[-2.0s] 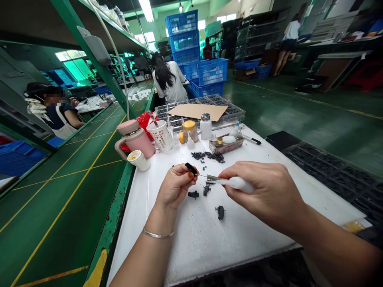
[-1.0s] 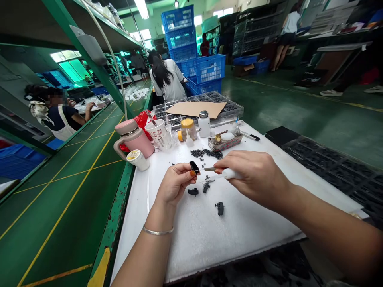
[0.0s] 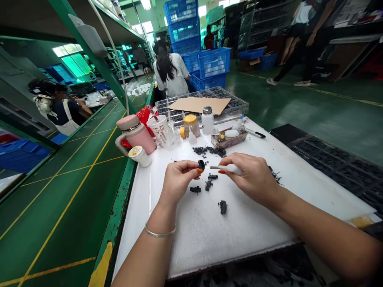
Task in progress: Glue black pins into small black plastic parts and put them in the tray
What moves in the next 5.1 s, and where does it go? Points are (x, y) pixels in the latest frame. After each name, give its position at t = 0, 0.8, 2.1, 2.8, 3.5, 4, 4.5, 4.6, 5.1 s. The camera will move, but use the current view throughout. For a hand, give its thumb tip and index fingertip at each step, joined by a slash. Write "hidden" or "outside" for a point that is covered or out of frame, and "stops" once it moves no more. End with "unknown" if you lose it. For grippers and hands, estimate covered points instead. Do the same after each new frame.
white squeeze glue bottle: (233, 169) (231, 166) (232, 162) (237, 160) (212, 164) (211, 165) (210, 165) (212, 163) (225, 131)
thin metal needle tool: (215, 167) (214, 172) (237, 193) stops
small black plastic part: (201, 164) (203, 165) (183, 156) (186, 159) (200, 165) (200, 167) (201, 167) (201, 165) (197, 161)
left hand: (204, 170)/(201, 168) (203, 168)/(203, 166) (188, 161)/(188, 158) (191, 165)/(191, 162) (202, 168)/(202, 166) (202, 169)/(201, 167) (205, 171)/(204, 168) (204, 170)/(202, 167) (199, 163)/(198, 165)
right hand: (222, 169)/(220, 166) (218, 172)/(222, 180) (226, 166)/(229, 170) (228, 164)/(228, 169) (211, 167)/(208, 166) (211, 169)/(208, 168) (210, 168)/(206, 166) (210, 166)/(208, 166) (222, 131)/(212, 128)

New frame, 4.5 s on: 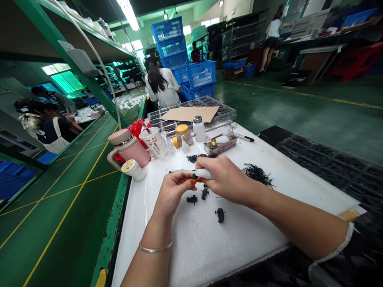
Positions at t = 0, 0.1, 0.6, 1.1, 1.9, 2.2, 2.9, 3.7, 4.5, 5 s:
white squeeze glue bottle: (203, 174) (204, 172) (214, 140) (224, 145) (218, 156) (219, 156) (212, 159) (209, 170) (218, 157) (223, 152)
small black plastic part: (194, 176) (194, 175) (191, 171) (193, 173) (194, 175) (194, 176) (192, 171) (197, 173) (207, 158) (213, 153)
left hand: (199, 180)/(197, 177) (197, 180)/(196, 176) (192, 173)/(192, 174) (195, 176)/(193, 176) (197, 178)/(196, 177) (197, 178)/(196, 177) (192, 176)/(191, 173) (198, 177)/(195, 180) (181, 169)/(178, 172) (184, 163)/(181, 168)
right hand: (203, 177)/(199, 176) (203, 175)/(201, 175) (210, 141)/(201, 138) (218, 144)/(221, 144) (212, 158)/(213, 158) (212, 157)/(215, 157) (203, 169)/(206, 163) (194, 177)/(203, 182) (203, 162)/(210, 165) (211, 157)/(214, 162)

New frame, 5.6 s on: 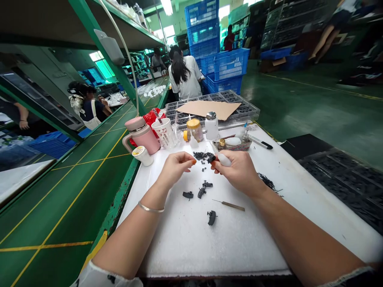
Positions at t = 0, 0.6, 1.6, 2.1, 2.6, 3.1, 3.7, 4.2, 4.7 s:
white squeeze glue bottle: (223, 159) (226, 156) (215, 172) (214, 172) (213, 172) (213, 173) (211, 171) (214, 169) (218, 170)
small black plastic part: (211, 159) (213, 156) (200, 172) (200, 173) (199, 173) (199, 174) (198, 174) (202, 172) (211, 177)
left hand: (196, 162)/(194, 162) (202, 168)/(205, 169) (190, 171)/(190, 171) (192, 175)/(188, 170) (193, 177)/(190, 172) (194, 179)/(189, 173) (194, 179)/(190, 174) (184, 168)/(183, 163) (173, 161)/(172, 160)
right hand: (214, 163)/(213, 168) (215, 160)/(215, 165) (204, 175)/(208, 185) (201, 176)/(204, 183) (201, 178)/(204, 185) (201, 178)/(204, 185) (201, 180)/(203, 183) (205, 176)/(207, 182) (218, 177)/(220, 183)

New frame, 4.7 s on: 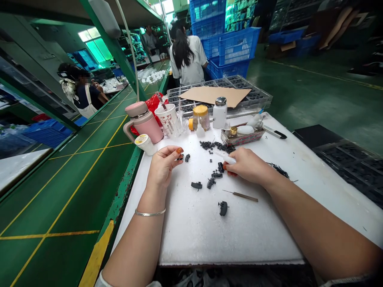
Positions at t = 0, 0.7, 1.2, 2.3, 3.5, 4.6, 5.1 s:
white squeeze glue bottle: (229, 160) (267, 146) hidden (215, 156) (219, 154) (219, 158) (219, 150)
small black plastic part: (187, 158) (185, 158) (177, 150) (195, 158) (196, 161) (198, 164) (194, 158)
left hand: (183, 150)/(180, 149) (188, 159)/(190, 156) (180, 152)/(179, 141) (199, 162)/(200, 151) (199, 160)/(200, 154) (200, 163)/(197, 164) (197, 160)/(194, 159)
right hand: (229, 167)/(231, 173) (264, 154)/(261, 154) (267, 176)/(260, 177) (201, 153)/(201, 158) (199, 157)/(204, 160) (201, 160)/(204, 167) (203, 154)/(207, 153)

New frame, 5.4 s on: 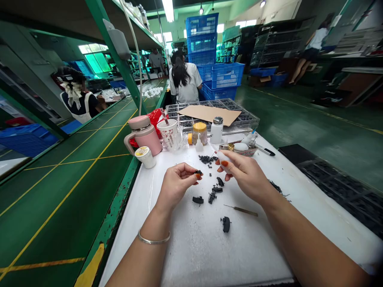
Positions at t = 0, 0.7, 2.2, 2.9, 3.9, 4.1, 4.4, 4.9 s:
white squeeze glue bottle: (223, 158) (234, 160) (225, 169) (242, 158) (243, 159) (242, 158) (245, 157) (233, 163)
small black plastic part: (198, 173) (199, 174) (209, 171) (230, 160) hidden hidden hidden (215, 168)
left hand: (203, 174)/(197, 173) (203, 176)/(197, 158) (207, 173)/(198, 157) (185, 171)/(189, 170) (202, 179)/(206, 181) (202, 180)/(206, 181) (200, 175)/(203, 177) (200, 168)/(194, 168)
right hand: (220, 159)/(216, 155) (225, 158)/(228, 161) (211, 171)/(216, 179) (225, 157)/(229, 164) (226, 157)/(231, 165) (225, 158)/(230, 164) (227, 156)/(231, 162) (218, 165)/(223, 173)

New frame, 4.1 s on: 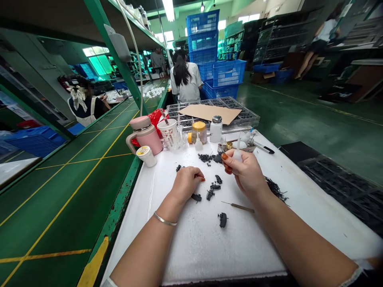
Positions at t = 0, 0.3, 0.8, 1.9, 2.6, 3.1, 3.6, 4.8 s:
white squeeze glue bottle: (237, 156) (240, 155) (229, 161) (223, 173) (223, 173) (222, 172) (223, 172) (223, 190)
small black plastic part: hidden hidden (211, 165) (205, 183) (207, 186) (207, 186) (207, 185) (204, 186)
left hand: (200, 178)/(204, 179) (198, 173)/(201, 174) (196, 166)/(192, 167) (199, 175)/(199, 175) (202, 176)/(201, 178) stops
right hand: (220, 156)/(226, 162) (222, 154)/(227, 160) (213, 163)/(219, 171) (207, 180)/(213, 186) (208, 181)/(214, 188) (208, 180)/(214, 189) (209, 180)/(214, 188) (211, 187)/(214, 194)

